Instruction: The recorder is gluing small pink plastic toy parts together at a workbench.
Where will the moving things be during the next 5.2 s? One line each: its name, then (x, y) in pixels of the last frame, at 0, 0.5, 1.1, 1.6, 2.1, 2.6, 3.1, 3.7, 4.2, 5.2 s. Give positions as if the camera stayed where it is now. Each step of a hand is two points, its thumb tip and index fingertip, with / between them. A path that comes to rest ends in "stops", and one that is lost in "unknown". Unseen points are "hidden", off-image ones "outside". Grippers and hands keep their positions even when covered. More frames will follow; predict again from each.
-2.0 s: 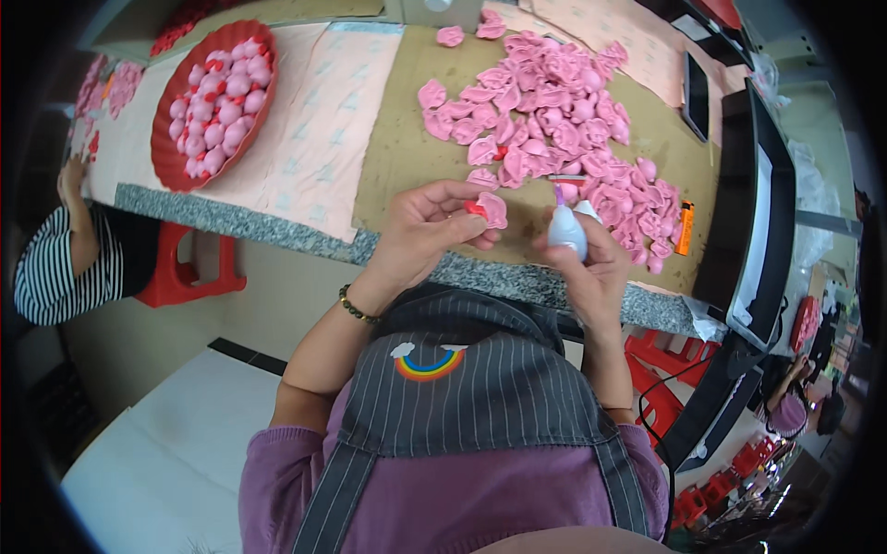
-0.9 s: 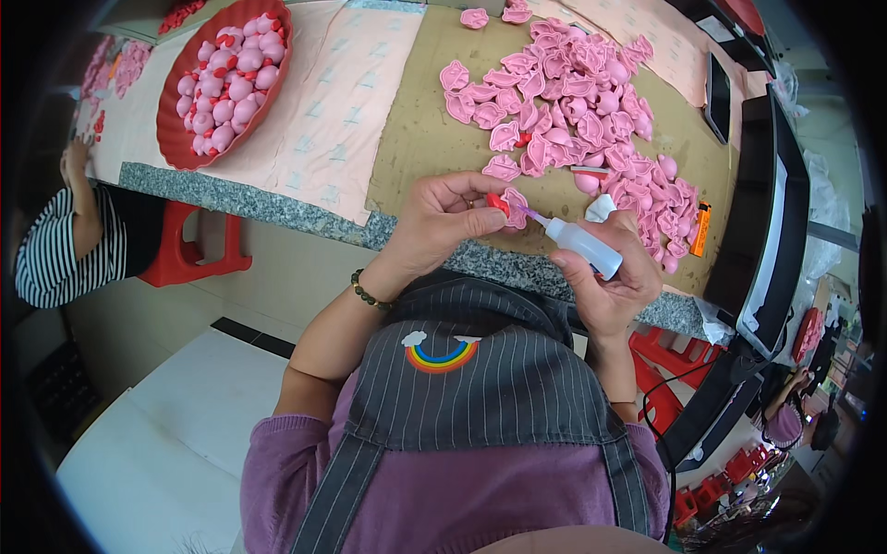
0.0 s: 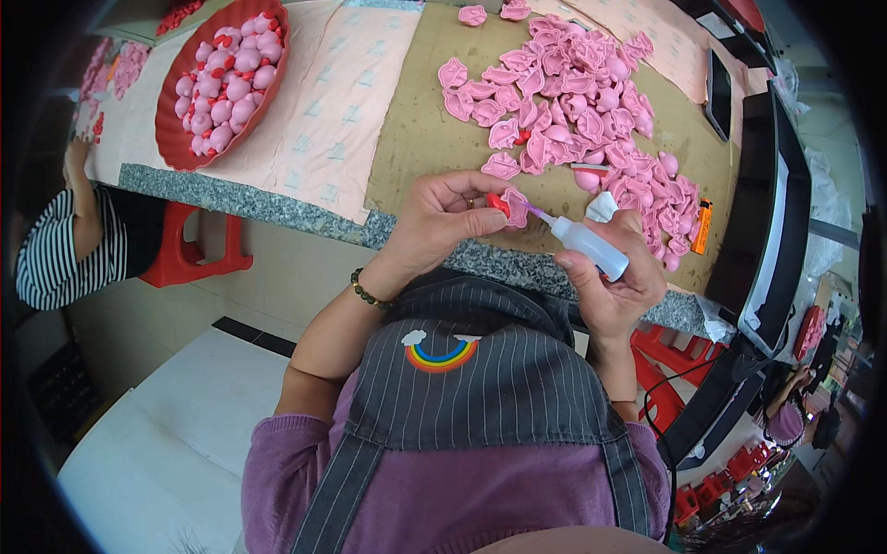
pink toy half with red feet: (510, 208) (511, 209) (509, 206) (508, 203) (502, 193) (501, 190) (498, 189) (499, 189) (501, 196) (497, 202)
left hand: (497, 219)/(511, 188) (499, 220)/(511, 188) (496, 219)/(507, 186) (495, 215)/(507, 183) (491, 207)/(500, 173) (491, 205)/(498, 169) (487, 202)/(496, 168) (483, 199)/(495, 167) (483, 211)/(499, 170) (487, 220)/(500, 177)

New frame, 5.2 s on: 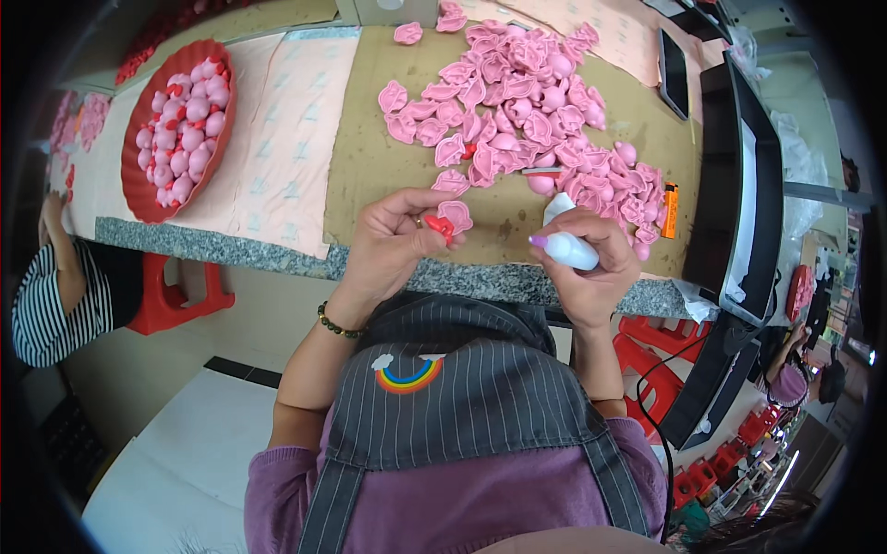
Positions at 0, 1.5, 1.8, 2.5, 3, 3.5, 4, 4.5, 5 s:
small glue bottle with purple nozzle: (570, 251) (653, 130) (614, 196) (553, 269) (638, 225) (644, 157) (666, 199) (648, 209) (546, 250)
pink toy half with red feet: (450, 219) (451, 212) (475, 211) (457, 208) (451, 210) (453, 213) (451, 213) (457, 217) (483, 218)
pink plastic toy shell: hidden (616, 107) (595, 169) (526, 210) (495, 202) stops
pink plastic toy shell: (625, 154) (625, 154) (625, 154) (625, 154) (625, 154) (623, 151) (665, 169) (617, 189) (505, 211)
left hand: (442, 239)/(451, 193) (439, 224)/(451, 188) (462, 222)/(474, 184) (445, 220)/(457, 185) (433, 221)/(447, 188) (440, 226)/(450, 189) (436, 223)/(450, 190) (442, 228)/(459, 195) (461, 226)/(480, 189)
right hand: (544, 251)/(566, 233) (628, 109)/(623, 102) (614, 163)/(603, 152) (540, 237)/(543, 235) (611, 185)/(625, 176) (633, 152)/(637, 141) (684, 189)/(660, 150) (622, 213)/(620, 177) (499, 238)/(516, 216)

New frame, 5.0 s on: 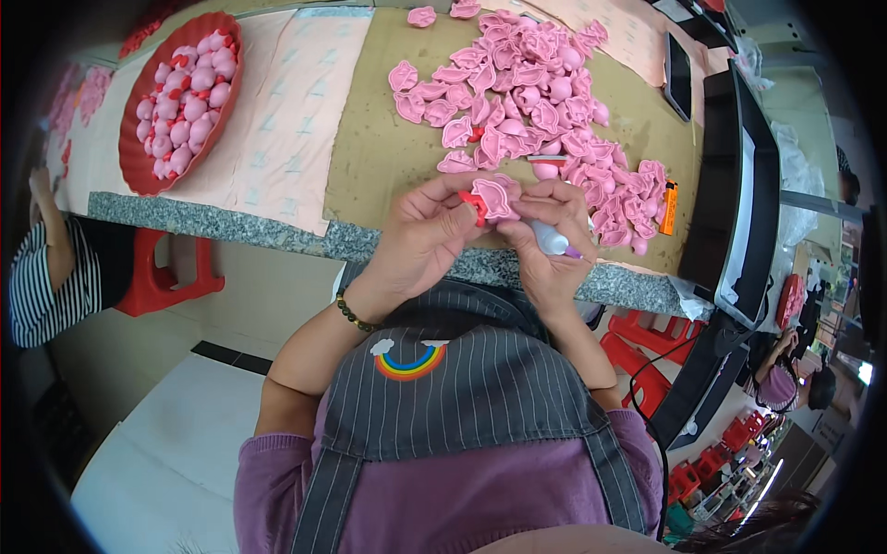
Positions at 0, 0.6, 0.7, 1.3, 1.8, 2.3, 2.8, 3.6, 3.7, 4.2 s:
small glue bottle with purple nozzle: (549, 237) (549, 225) (562, 226) (549, 249) (549, 253) (546, 255) (543, 257) (539, 253) (535, 248) (530, 258)
pink toy half with red feet: (488, 201) (494, 209) (490, 207) (490, 216) (491, 217) (491, 219) (490, 220) (487, 222) (490, 222) (483, 229)
pink plastic toy shell: (510, 195) (519, 196) (529, 195) (508, 221) (508, 222) (504, 223) (501, 225) (498, 224) (503, 222) (496, 235)
left hand: (466, 207)/(487, 172) (481, 223)/(497, 182) (481, 221)/(496, 182) (482, 231)/(494, 194) (481, 232)/(496, 194) (485, 237)/(497, 196) (487, 240)/(498, 199) (490, 242)/(497, 202) (491, 242)/(500, 203) (478, 240)/(487, 206)
right hand: (502, 223)/(520, 202) (513, 211)/(526, 182) (521, 214)/(537, 182) (510, 231)/(518, 208) (508, 233)/(519, 205) (505, 233)/(515, 210) (505, 234)/(515, 214) (498, 237)/(506, 211) (495, 233)/(511, 203) (480, 248)/(499, 215)

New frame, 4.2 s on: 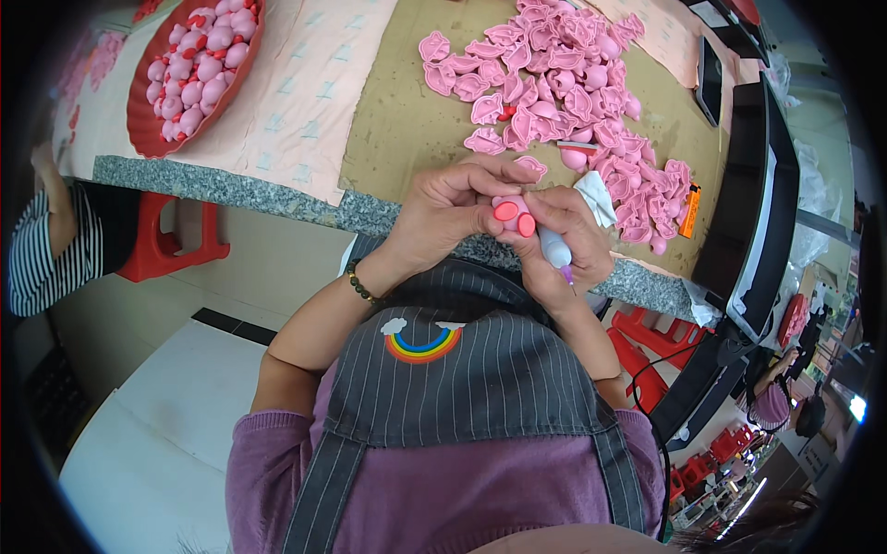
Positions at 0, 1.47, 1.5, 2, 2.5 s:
small glue bottle with purple nozzle: (554, 247) (555, 227) (556, 223) (558, 244) (554, 247)
pink toy half with red feet: (509, 212) (500, 189) (499, 188) (502, 210) (500, 211)
pink plastic toy shell: (521, 219) (515, 197) (515, 197) (518, 217) (516, 220)
left hand: (502, 223)/(514, 188) (496, 205)/(512, 174) (498, 204)/(514, 172) (503, 225)/(514, 192) (499, 227)/(510, 195)
right hand: (504, 231)/(527, 199) (498, 217)/(526, 180) (500, 217)/(529, 178) (502, 238)/(526, 200) (503, 239)/(527, 202)

